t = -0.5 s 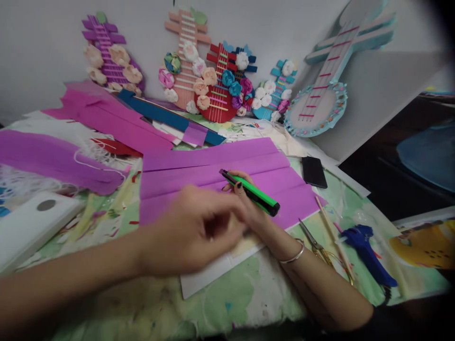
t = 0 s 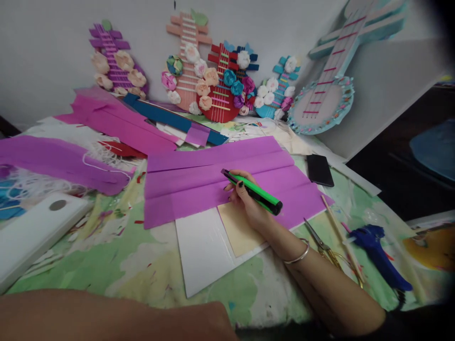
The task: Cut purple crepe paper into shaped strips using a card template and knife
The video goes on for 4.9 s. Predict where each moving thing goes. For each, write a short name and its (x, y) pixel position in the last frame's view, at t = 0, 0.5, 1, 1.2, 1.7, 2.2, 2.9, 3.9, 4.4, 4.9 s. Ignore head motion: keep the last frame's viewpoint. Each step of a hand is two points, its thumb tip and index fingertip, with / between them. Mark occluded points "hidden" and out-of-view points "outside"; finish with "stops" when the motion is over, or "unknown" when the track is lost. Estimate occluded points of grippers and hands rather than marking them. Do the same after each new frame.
green utility knife: (252, 190) (252, 190) (258, 188) (269, 189) (264, 197) (268, 191) (260, 188) (255, 191) stops
right hand: (238, 181)/(233, 174) (238, 181)/(232, 174) (240, 179)/(236, 169) (253, 173)/(250, 176) (245, 187)/(244, 189) (247, 186)/(240, 176) (234, 194)/(230, 190) (232, 204)/(230, 196) stops

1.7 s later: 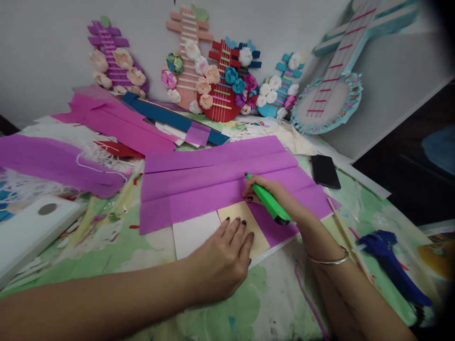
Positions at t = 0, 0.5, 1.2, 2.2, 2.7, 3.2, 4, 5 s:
green utility knife: (268, 201) (273, 195) (263, 191) (258, 194) (257, 195) (258, 192) stops
right hand: (247, 190)/(247, 192) (249, 189)/(242, 178) (236, 198)/(231, 193) (234, 208)/(231, 199) (233, 208)/(229, 200) (234, 206)/(232, 200) (237, 206)/(234, 198) (240, 207)/(237, 198)

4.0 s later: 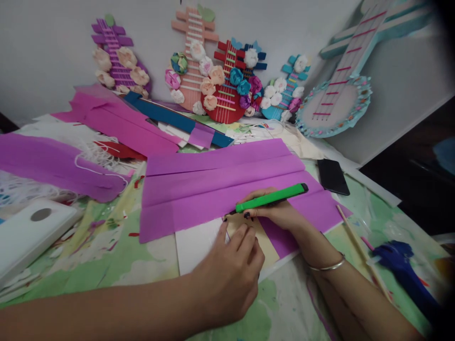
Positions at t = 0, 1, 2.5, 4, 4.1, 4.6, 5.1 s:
green utility knife: (269, 198) (271, 198) (278, 196) (284, 194) (284, 195) (289, 193) (289, 192)
right hand: (244, 213)/(241, 204) (247, 214)/(243, 204) (255, 212)/(250, 202) (261, 209)/(255, 200) (262, 208)/(256, 200) (265, 206)/(259, 198) (267, 205)/(261, 198)

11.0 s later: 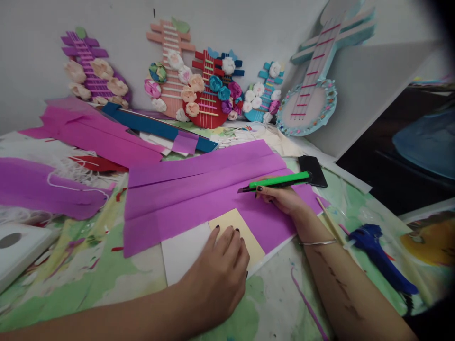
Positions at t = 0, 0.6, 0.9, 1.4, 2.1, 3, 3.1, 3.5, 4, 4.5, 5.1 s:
green utility knife: (276, 182) (285, 176) (298, 172) (286, 180) (287, 182) (277, 183) stops
cream card template: (237, 237) (223, 251) (185, 277) (189, 297) stops
left hand: (246, 274)/(245, 245) (218, 285)/(233, 265) (183, 327)/(179, 338) (232, 251)/(240, 240) (237, 244)/(247, 238) (235, 243)/(244, 240) (235, 245)/(243, 240) (235, 244)/(244, 241) (227, 238)/(239, 233) (221, 239)/(236, 233) (221, 233)/(233, 226)
right hand: (256, 188)/(253, 187) (265, 173)/(260, 176) (281, 161)/(271, 152) (273, 165)/(267, 154) (272, 166)/(268, 153) (264, 172)/(256, 162) (264, 172)/(256, 162) (264, 172)/(256, 161) (262, 173)/(255, 162) stops

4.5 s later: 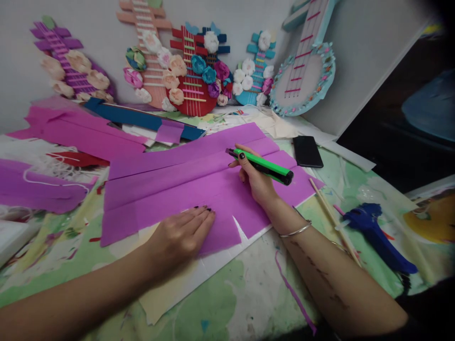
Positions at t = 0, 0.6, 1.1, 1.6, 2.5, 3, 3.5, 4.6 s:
green utility knife: (260, 164) (260, 165) (258, 166) (246, 182) (240, 188) stops
left hand: (197, 225)/(216, 218) (196, 218)/(213, 212) (197, 217)/(211, 211) (197, 215)/(215, 206) (195, 214)/(212, 206) (196, 215)/(211, 206) (196, 214)/(212, 207) (194, 217)/(212, 206)
right hand: (242, 153)/(236, 144) (241, 154)/(235, 146) (236, 156)/(233, 146) (237, 182)/(235, 173) (232, 191)/(233, 180) stops

